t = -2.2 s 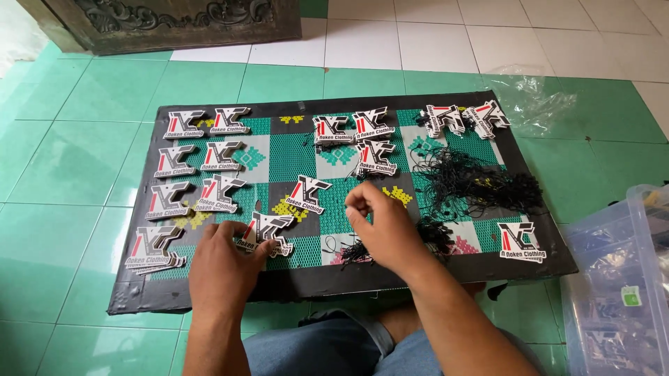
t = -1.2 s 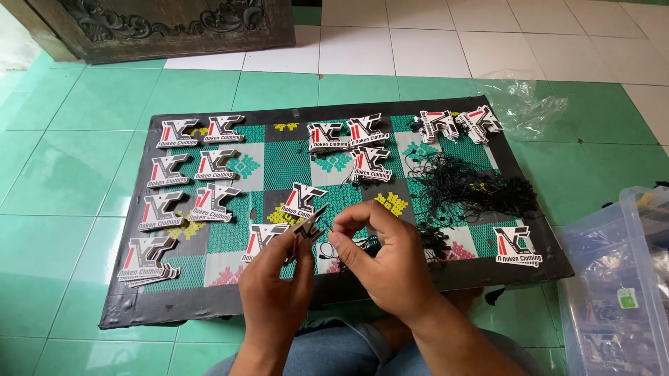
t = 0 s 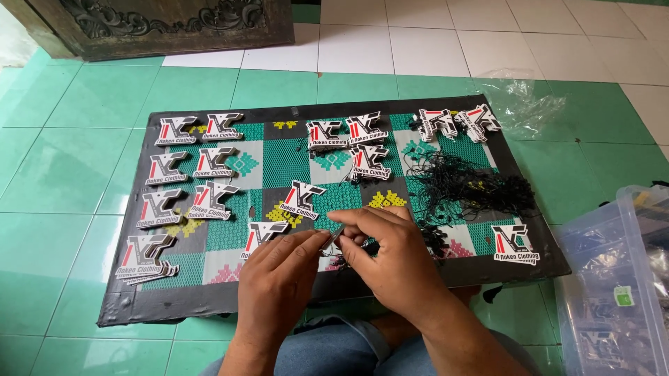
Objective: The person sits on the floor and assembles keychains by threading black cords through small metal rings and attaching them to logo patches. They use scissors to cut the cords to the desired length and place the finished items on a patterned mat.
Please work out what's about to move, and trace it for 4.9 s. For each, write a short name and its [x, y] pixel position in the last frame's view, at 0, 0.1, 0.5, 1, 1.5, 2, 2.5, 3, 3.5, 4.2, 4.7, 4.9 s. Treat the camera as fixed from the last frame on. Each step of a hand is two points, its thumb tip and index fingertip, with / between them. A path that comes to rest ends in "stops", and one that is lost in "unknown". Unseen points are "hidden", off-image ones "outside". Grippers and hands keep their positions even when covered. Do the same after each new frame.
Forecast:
logo tag: [326, 241] [324, 242] [309, 241] [315, 237] [326, 240] [328, 241] [329, 243] [327, 248] [307, 234] [293, 226] [305, 230] [313, 230]
black cord: [337, 236] [335, 237] [326, 241] [333, 228] [336, 235] [340, 235] [340, 234] [335, 243] [329, 222] [315, 236] [317, 235] [321, 235]
left hand: [318, 249]/[328, 235] [318, 249]/[325, 236] [314, 243]/[316, 230] [318, 246]/[320, 235] [325, 248]/[328, 235] [325, 250]/[330, 238] [328, 251]/[332, 240] [323, 253]/[328, 241] [309, 244]/[310, 233] [296, 240]/[292, 250] [307, 245]/[308, 237] [314, 247]/[316, 239]
right hand: [339, 241]/[328, 214] [338, 242]/[330, 218] [329, 247]/[328, 213] [330, 248]/[329, 200] [338, 242]/[331, 202] [343, 238]/[335, 218] [341, 240]/[332, 212] [339, 244]/[331, 236] [357, 217]/[349, 218] [318, 246]/[309, 244] [311, 247]/[322, 236] [317, 241]/[324, 239]

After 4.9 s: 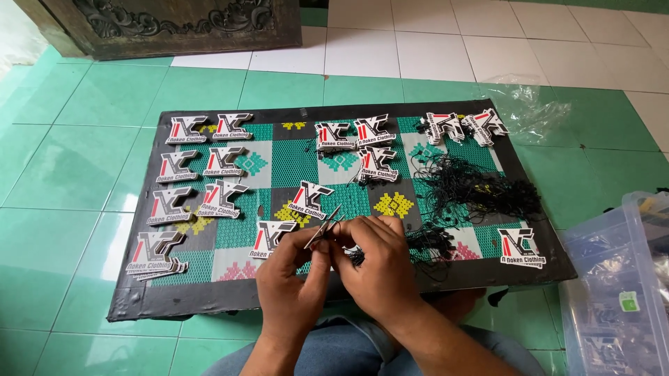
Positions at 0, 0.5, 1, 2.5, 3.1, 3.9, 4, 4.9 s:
logo tag: [322, 229] [321, 226] [326, 225] [297, 249] [316, 234] [308, 196] [309, 196] [315, 193]
left hand: [324, 246]/[325, 238] [323, 243]/[326, 235] [326, 245]/[329, 232] [299, 254]/[304, 250] [302, 240]/[300, 233] [298, 198]/[289, 196] [303, 195]/[288, 197] [334, 209]/[300, 208]
right hand: [326, 240]/[333, 237] [325, 242]/[334, 235] [329, 236]/[336, 234] [369, 237]/[370, 238] [311, 250]/[304, 241] [386, 206]/[378, 200] [390, 205]/[381, 200] [403, 207]/[392, 201]

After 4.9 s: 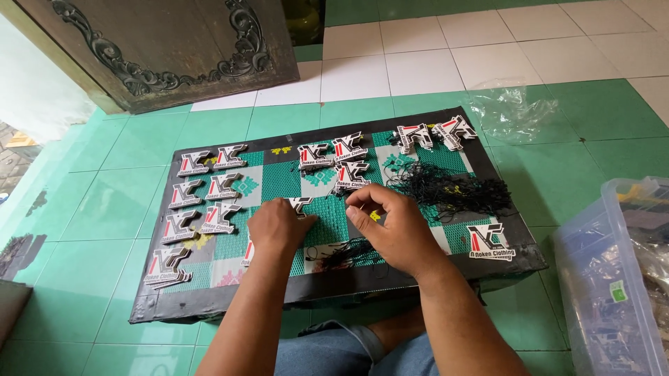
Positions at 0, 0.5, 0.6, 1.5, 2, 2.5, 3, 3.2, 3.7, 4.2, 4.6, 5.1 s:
logo tag: [245, 239] [245, 239] [245, 239] [245, 239] [245, 239] [245, 239] [245, 239] [245, 239] [245, 239] [245, 244] [255, 231] [269, 230]
black cord: hidden hidden hidden [309, 240] [323, 238] [323, 220] [302, 242] [298, 245] [311, 239] [309, 241] [304, 237] [305, 236]
left hand: [317, 220]/[288, 221] [306, 215]/[281, 210] [299, 234]/[294, 225] [306, 248]/[309, 245] [325, 252]/[329, 245] [289, 247]/[291, 237] [294, 251]/[300, 246] [293, 252]/[294, 246] [269, 253]/[241, 242] [264, 256]/[245, 253] [278, 245]/[271, 247] [296, 247]/[288, 250]
right hand: [353, 210]/[345, 205] [349, 232]/[343, 228] [348, 236]/[342, 231] [306, 246]/[299, 237] [317, 229]/[313, 226] [364, 199]/[360, 195] [296, 251]/[290, 237] [296, 251]/[293, 246] [309, 240]/[311, 249] [306, 242]/[310, 250] [303, 239]/[305, 245] [305, 237]/[307, 243]

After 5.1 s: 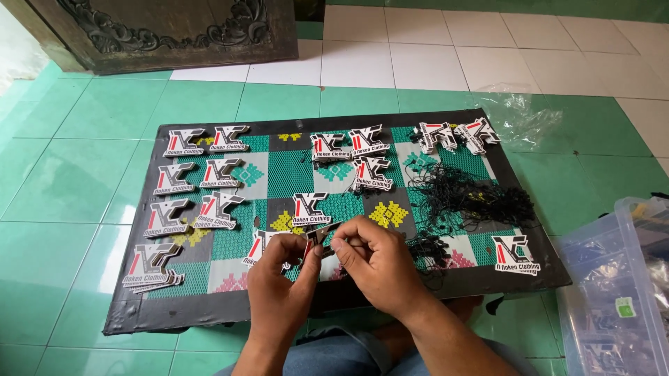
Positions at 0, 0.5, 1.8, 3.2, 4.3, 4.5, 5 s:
logo tag: [317, 240] [319, 242] [320, 253] [303, 246] [312, 245] stops
left hand: [317, 251]/[308, 255] [318, 252]/[308, 258] [325, 257]/[331, 242] [303, 252]/[298, 244] [315, 252]/[308, 242] [314, 252]/[307, 240] [320, 253]/[310, 245]
right hand: [334, 242]/[334, 248] [335, 242]/[334, 244] [339, 245]/[335, 243] [359, 231]/[357, 232] [329, 243]/[329, 242] stops

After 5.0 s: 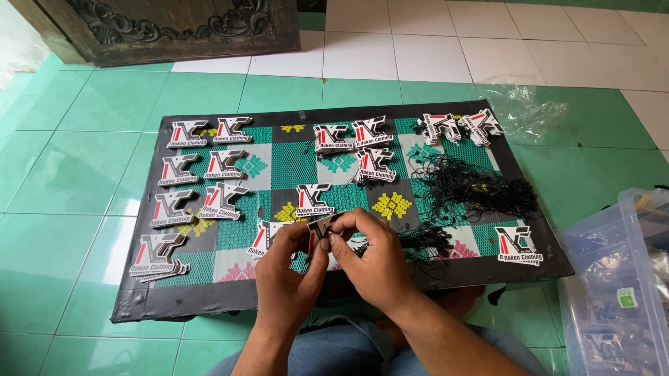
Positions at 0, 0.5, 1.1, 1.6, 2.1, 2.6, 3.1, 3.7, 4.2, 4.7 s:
logo tag: [321, 231] [324, 231] [322, 229] [314, 228] [313, 234] [332, 261] [316, 233] [309, 196] stops
black cord: [329, 233] [332, 230] [332, 232] [339, 221] [339, 239] [350, 236] hidden hidden hidden hidden
left hand: [324, 243]/[315, 234] [323, 242]/[314, 236] [321, 241]/[311, 234] [312, 238]/[305, 235] [310, 241]/[303, 240] [321, 265]/[318, 256] [307, 240]/[301, 238] [301, 193]/[287, 172] [304, 194]/[281, 182] [329, 208]/[293, 191]
right hand: [331, 236]/[333, 234] [335, 231]/[337, 231] [334, 233]/[337, 234] [353, 223]/[348, 222] [362, 234]/[358, 243] [373, 228]/[368, 226] [308, 251]/[300, 243] [386, 205]/[377, 195] [424, 194]/[412, 185] [423, 194]/[413, 184]

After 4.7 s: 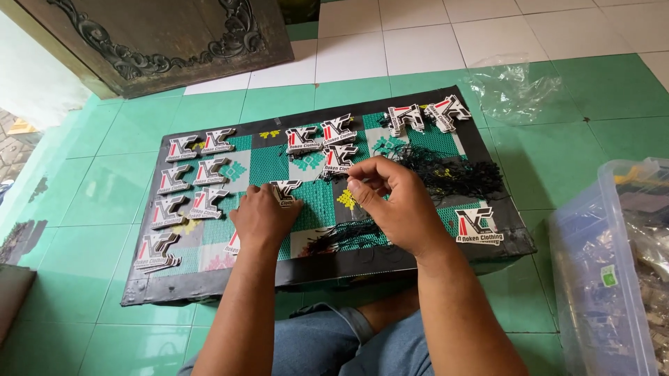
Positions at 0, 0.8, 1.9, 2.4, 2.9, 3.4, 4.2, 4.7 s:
logo tag: [245, 233] [245, 233] [245, 233] [245, 233] [245, 233] [252, 235] [250, 235] [260, 249]
black cord: hidden [351, 223] [332, 192] [311, 210] [290, 231] [303, 225] [303, 229] [301, 230]
left hand: [302, 203]/[271, 190] [329, 230]/[325, 228] [299, 216]/[308, 208] [287, 227]/[292, 222] [286, 234]/[283, 231] [267, 244]/[242, 226] [255, 243]/[236, 240] [272, 254]/[242, 254]
right hand: [353, 182]/[347, 175] [375, 211]/[375, 215] [361, 177]/[365, 177] [342, 201]/[335, 199] [292, 233]/[294, 238] [301, 224]/[306, 234] [299, 229]/[303, 236] [298, 230]/[302, 237]

